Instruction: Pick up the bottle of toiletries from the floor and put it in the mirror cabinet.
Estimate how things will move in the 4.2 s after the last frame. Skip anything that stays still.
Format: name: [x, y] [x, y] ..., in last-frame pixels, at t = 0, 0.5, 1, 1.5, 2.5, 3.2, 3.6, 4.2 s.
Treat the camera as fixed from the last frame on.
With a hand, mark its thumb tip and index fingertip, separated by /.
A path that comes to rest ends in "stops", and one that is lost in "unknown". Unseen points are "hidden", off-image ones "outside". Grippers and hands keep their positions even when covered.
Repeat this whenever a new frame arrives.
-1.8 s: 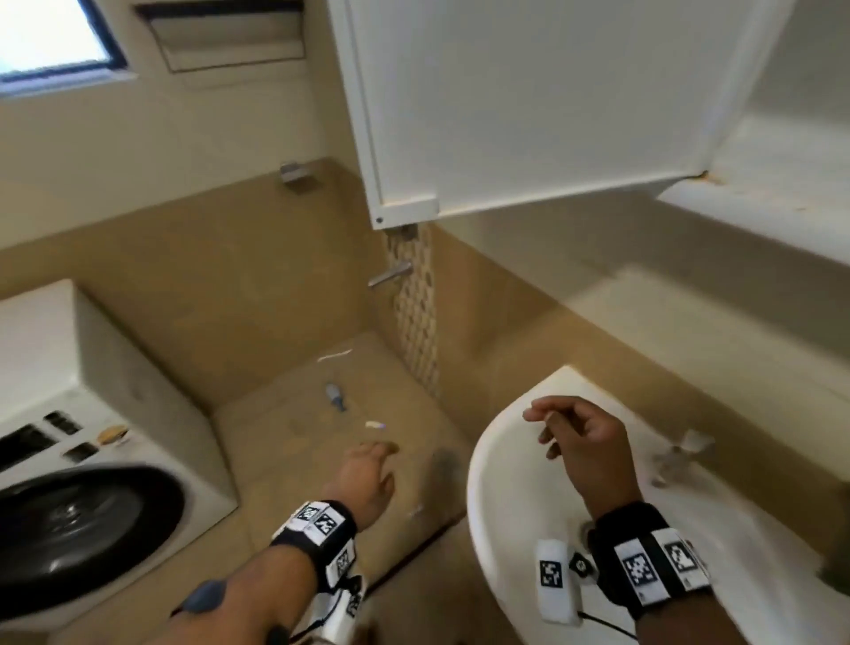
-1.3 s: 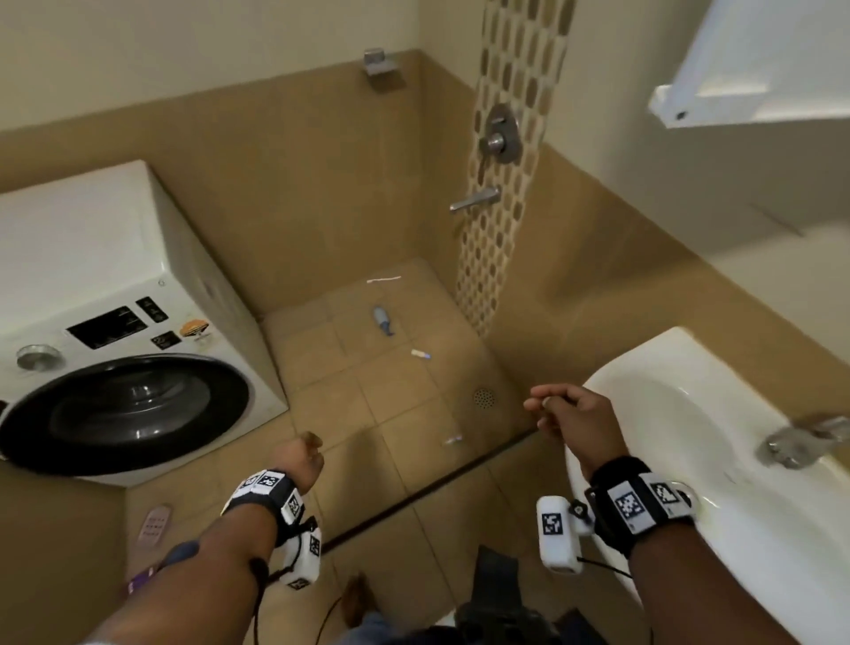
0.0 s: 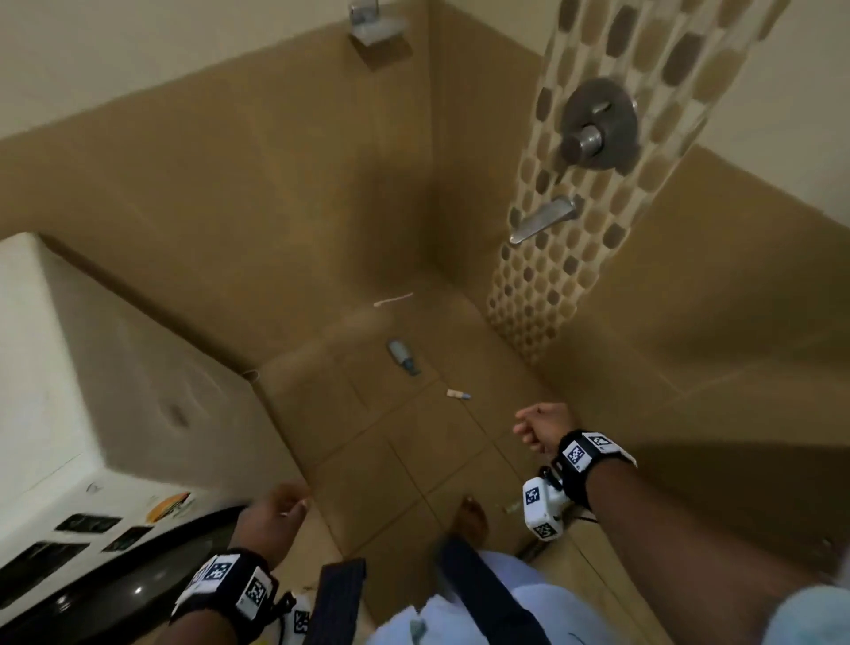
small clear bottle with blue cap: [513, 507] [513, 507] [513, 507] [512, 490] [381, 426] [388, 408] [402, 309] [438, 86]
small cream bottle with blue cap: [458, 394] [458, 394] [458, 394] [458, 394] [457, 393] [438, 392] [458, 300] [575, 136]
left hand: [306, 506]/[308, 501] [381, 409]/[385, 411] [426, 394]/[428, 397] [425, 441]/[428, 445] [389, 426]/[386, 431] [397, 408]/[391, 413] [398, 281]/[414, 306] [442, 24]/[452, 78]
right hand: [530, 421]/[520, 425] [514, 445]/[507, 446] [502, 493]/[501, 498] [500, 490]/[509, 500] [460, 399]/[463, 388] [438, 389]/[441, 388] [461, 290]/[455, 288] [611, 79]/[553, 110]

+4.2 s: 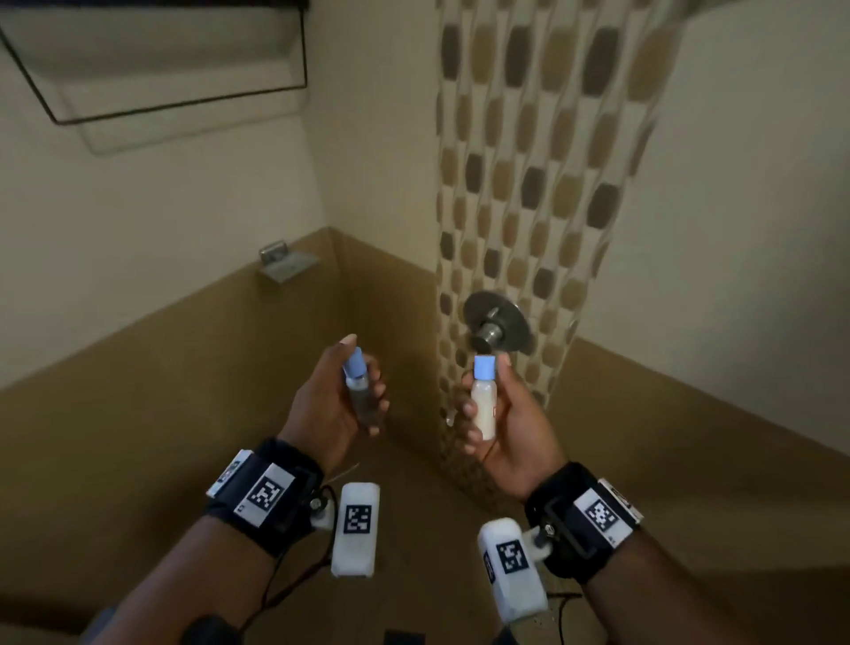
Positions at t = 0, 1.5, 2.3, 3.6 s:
small clear bottle with blue cap: [359, 387] outside hidden hidden
left hand: [352, 339]/[370, 380] outside unknown
right hand: [500, 355]/[462, 383] outside unknown

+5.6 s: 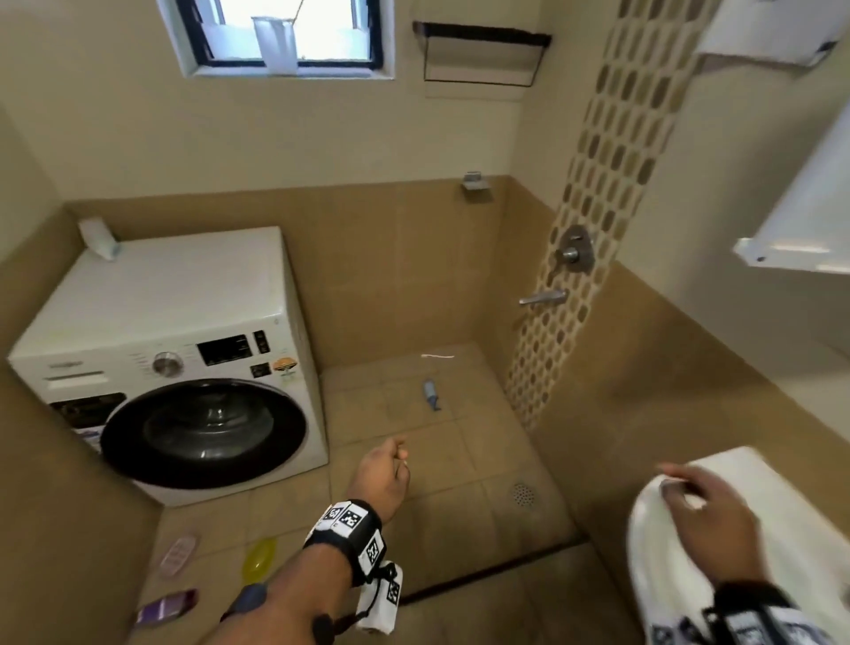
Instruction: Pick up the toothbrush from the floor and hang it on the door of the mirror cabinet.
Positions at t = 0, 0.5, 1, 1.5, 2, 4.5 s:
blue pump bottle: [430, 392] [430, 392] [430, 392] [430, 392] [430, 392] [403, 389]
left hand: [404, 462]/[409, 440] [231, 492]/[239, 477] [292, 395]/[300, 387] [358, 331]/[366, 327] [400, 296]/[403, 297] [414, 367]/[407, 357]
right hand: [671, 482]/[666, 474] [442, 473]/[435, 474] [461, 393]/[454, 393] [491, 358]/[484, 361] [517, 350]/[513, 354] [436, 358]/[438, 353]

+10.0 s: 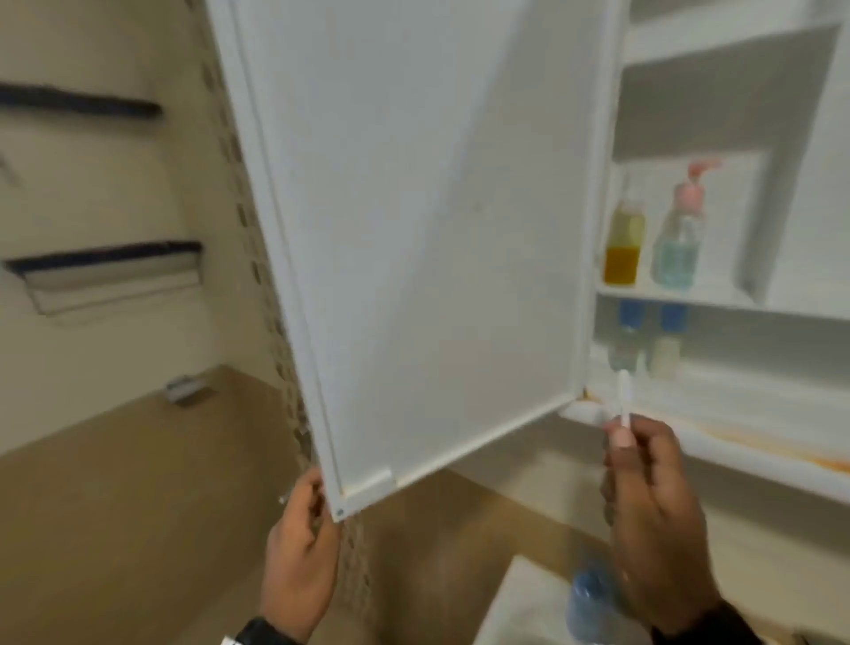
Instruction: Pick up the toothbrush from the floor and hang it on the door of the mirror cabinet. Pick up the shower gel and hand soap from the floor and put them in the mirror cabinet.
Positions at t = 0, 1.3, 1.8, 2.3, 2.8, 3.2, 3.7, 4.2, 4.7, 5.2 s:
pink toothbrush: [626, 415] outside outside outside outside [379, 17] [357, 22] [365, 33] [365, 33] hidden
left hand: [348, 497]/[353, 472] outside outside outside outside outside outside outside [257, 257]/[150, 91] outside
right hand: [616, 439]/[605, 440] outside outside outside outside outside outside outside [446, 285]/[445, 301] outside

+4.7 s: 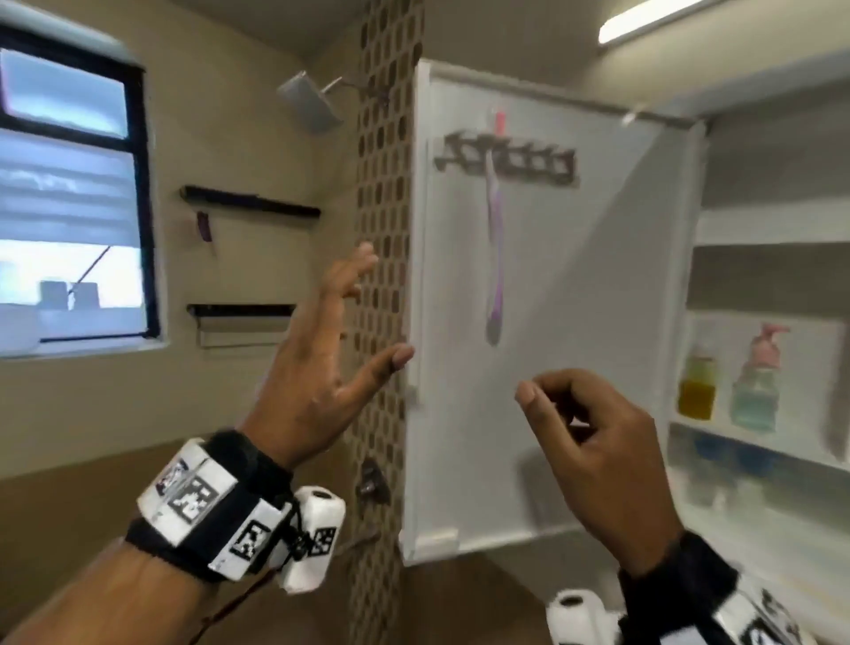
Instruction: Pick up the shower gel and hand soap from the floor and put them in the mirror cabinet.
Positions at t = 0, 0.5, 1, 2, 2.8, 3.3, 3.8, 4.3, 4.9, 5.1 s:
left hand: [409, 351]/[373, 252] outside outside outside unknown
right hand: [528, 389]/[526, 401] outside outside outside outside outside outside outside outside outside

